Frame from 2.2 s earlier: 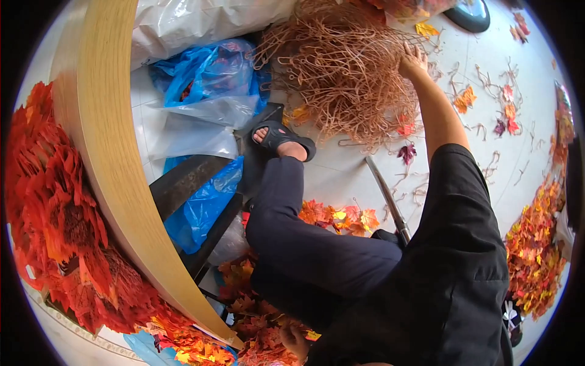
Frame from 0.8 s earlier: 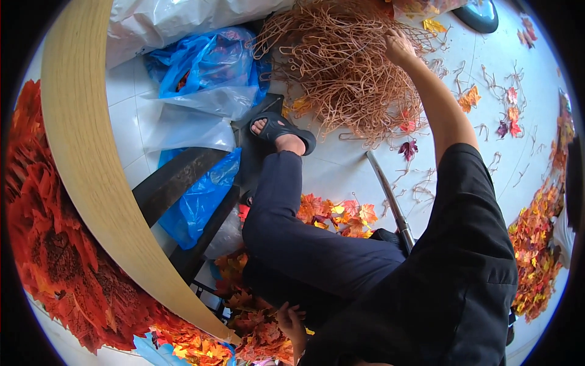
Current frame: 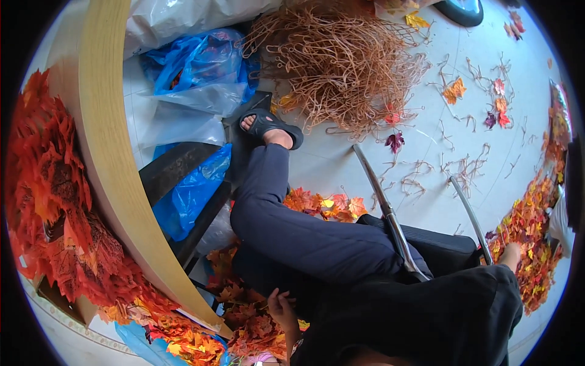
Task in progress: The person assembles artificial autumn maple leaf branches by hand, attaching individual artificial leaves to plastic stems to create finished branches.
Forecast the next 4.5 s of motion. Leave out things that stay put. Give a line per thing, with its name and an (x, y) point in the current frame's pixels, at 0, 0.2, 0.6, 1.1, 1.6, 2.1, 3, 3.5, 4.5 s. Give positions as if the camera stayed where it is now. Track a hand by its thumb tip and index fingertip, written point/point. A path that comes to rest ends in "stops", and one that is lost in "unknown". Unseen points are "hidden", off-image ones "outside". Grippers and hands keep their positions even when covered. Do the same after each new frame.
bunch of brown plastic stems: hidden hidden hidden (372, 30) (367, 64) (389, 163) (369, 333) (332, 254) (293, 279)
left hand: (282, 296)/(278, 289) (281, 295)/(278, 288) (281, 299)/(276, 293) (284, 297)/(279, 291) (286, 301)/(281, 294) (295, 301)/(292, 294) (339, 249)/(362, 211) (335, 258)/(333, 225) (286, 287)/(294, 263)
right hand: (510, 239)/(510, 240) (505, 212)/(506, 209) (396, 50)/(391, 42) (388, 29)/(388, 25) (410, 73)/(401, 60) (481, 131)/(472, 116) (422, 326)/(403, 342) (454, 252)/(456, 233) (420, 133)/(429, 131)

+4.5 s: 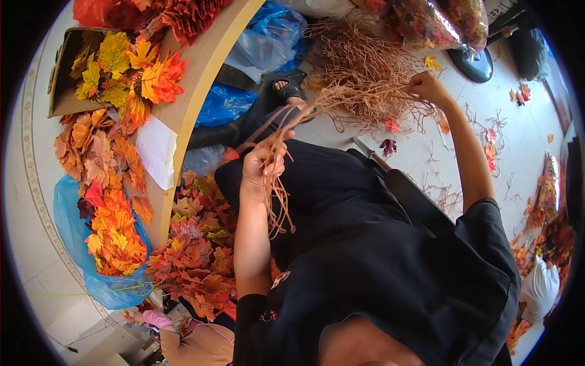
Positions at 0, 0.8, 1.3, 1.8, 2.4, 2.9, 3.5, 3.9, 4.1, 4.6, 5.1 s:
bunch of brown plastic stems: (279, 146) (260, 167) (298, 136) (297, 84) (223, 113) (203, 151) (216, 159) (216, 149) (228, 156) (236, 157) (254, 171)
left hand: (270, 149)/(288, 130) (254, 147)/(260, 134) (305, 128)/(308, 116) (311, 157)/(295, 126) (203, 128)/(193, 114) (158, 138)/(161, 139) (213, 140)/(214, 133) (213, 128)/(209, 145) (207, 133)/(206, 142) (231, 147)/(224, 141) (225, 190)/(223, 187)
right hand: (406, 88)/(413, 92) (408, 87)/(409, 88) (348, 65)/(350, 63) (317, 33)/(298, 44) (215, 51)/(204, 35) (215, 109)/(205, 74) (241, 51)/(221, 69) (237, 217)/(219, 118) (229, 132)/(225, 116) (235, 147)/(237, 143) (284, 119)/(286, 121)

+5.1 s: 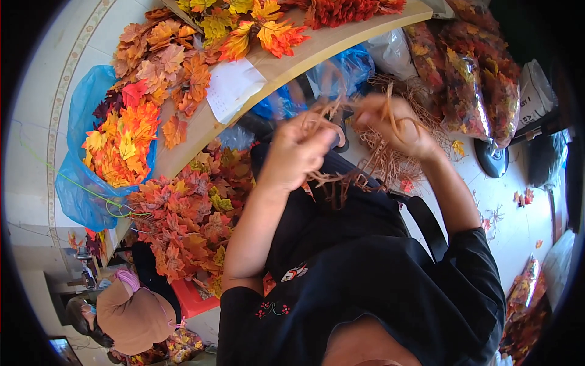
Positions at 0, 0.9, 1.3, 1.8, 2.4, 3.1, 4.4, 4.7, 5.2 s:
bunch of brown plastic stems: (340, 133) (340, 138) (364, 138) (409, 82) (389, 101) (295, 139) (275, 164) stops
stack of red maple leaves: (343, 9) (343, 9) (343, 9) (343, 9) (343, 9) (343, 9) (313, 4) (313, 2) (302, 3)
left hand: (316, 130)/(316, 127) (344, 128)/(339, 130) (315, 127)/(314, 127) (442, 103)/(438, 98) (395, 84)/(397, 92) (297, 126)/(327, 119) (270, 150)/(298, 145) stops
right hand: (376, 111)/(373, 115) (363, 113)/(363, 121) (463, 89)/(457, 88) (526, 178)/(524, 178) (482, 128)/(481, 113) (292, 158)/(283, 140) outside outside outside

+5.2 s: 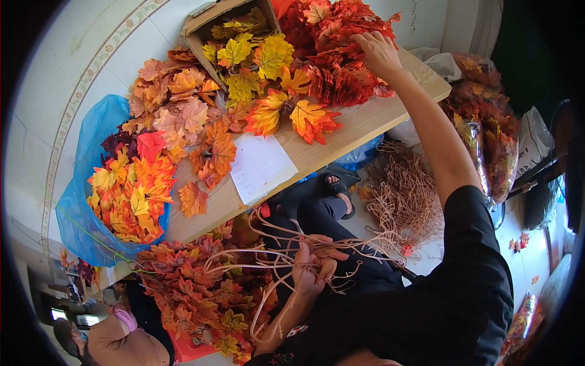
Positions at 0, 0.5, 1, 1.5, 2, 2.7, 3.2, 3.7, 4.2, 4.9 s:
bunch of brown plastic stems: (302, 256) (297, 252) (299, 250) (304, 248) (303, 248) (332, 226) (437, 102) (429, 84) (421, 88) (437, 131)
single brown branched plastic stem: hidden hidden hidden hidden hidden hidden (345, 216) (310, 207) (261, 248) (286, 273)
small bunch of salmon-red maple leaves: (352, 38) (347, 34) (348, 74) (337, 70) (341, 72) (349, 75) stops
left hand: (297, 243)/(326, 241) (296, 242)/(324, 240) (300, 242)/(328, 240) (299, 241)/(327, 239) (300, 240)/(328, 238) (322, 202)/(357, 196) (334, 209)/(357, 214) (302, 205)/(314, 197) (214, 231)/(223, 214) (285, 296)/(304, 285)
right hand: (368, 52)/(356, 38) (358, 42)/(350, 38) (364, 99)/(358, 89) (349, 91)/(348, 81) (354, 92)/(357, 65) (379, 222)/(371, 215) (441, 70)/(435, 72) (420, 75)/(426, 72) (423, 77)/(424, 65) (305, 240)/(300, 242)

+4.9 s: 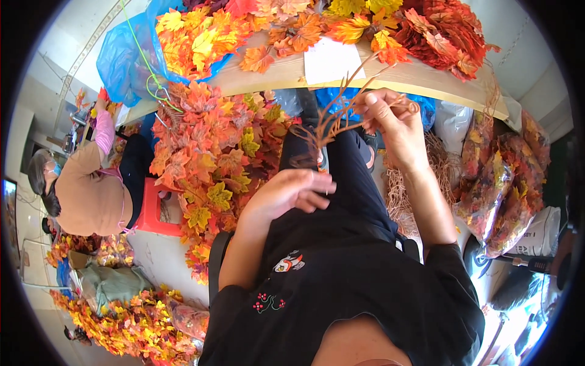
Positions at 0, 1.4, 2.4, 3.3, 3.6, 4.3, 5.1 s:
single brown branched plastic stem: (331, 124) (347, 102) (305, 106) (322, 137) (307, 160) (207, 142) (294, 48)
left hand: (305, 162)/(323, 168) (347, 119)/(340, 111) (315, 94)/(322, 95) (164, 93)/(170, 93) (103, 144)/(103, 152) (131, 63)/(146, 47) (274, 18)/(287, 25)
right hand: (369, 97)/(359, 103) (372, 72)/(352, 71) (460, 125)/(456, 114) (429, 136)/(427, 148) (469, 181)/(470, 185) (452, 142)/(447, 151) (367, 136)/(367, 130)

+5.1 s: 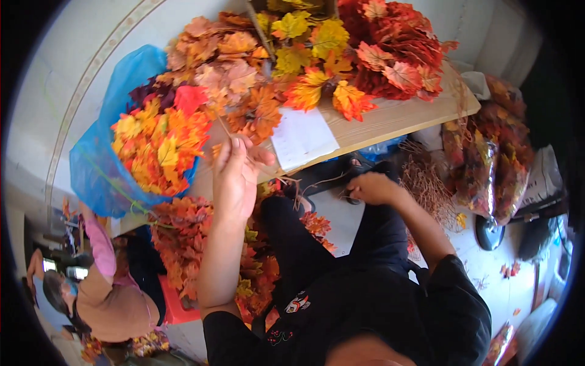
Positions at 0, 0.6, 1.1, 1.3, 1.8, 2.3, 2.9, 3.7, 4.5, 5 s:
single brown branched plastic stem: (265, 169) (285, 155) (271, 158) (274, 161) (275, 161) (281, 182) (252, 163) (248, 179) (259, 172) (261, 178)
salmon-orange maple leaf sprig: hidden (398, 71) (301, 138) (292, 169) (283, 181) (283, 177) (264, 167) (213, 153) (253, 165) (259, 175)
yellow-green maple leaf: hidden hidden hidden hidden hidden hidden (291, 27) (258, 148) (280, 158) hidden
left hand: (232, 140)/(249, 142) (285, 149)/(297, 147) (266, 146)/(269, 148) (270, 150)/(274, 152) (272, 156)/(274, 158) (277, 174)/(279, 173) (254, 166)/(260, 164) (224, 164)/(230, 160) (252, 164)/(253, 157) (255, 172)/(256, 165)
right hand: (355, 195)/(353, 188) (395, 60)/(398, 57) (324, 122)/(320, 115) (293, 157)/(291, 151) (286, 162)/(284, 158) (280, 154)/(280, 153) (288, 43)/(290, 39) (275, 129)/(274, 128) (268, 166)/(266, 162) (266, 174)/(266, 172)

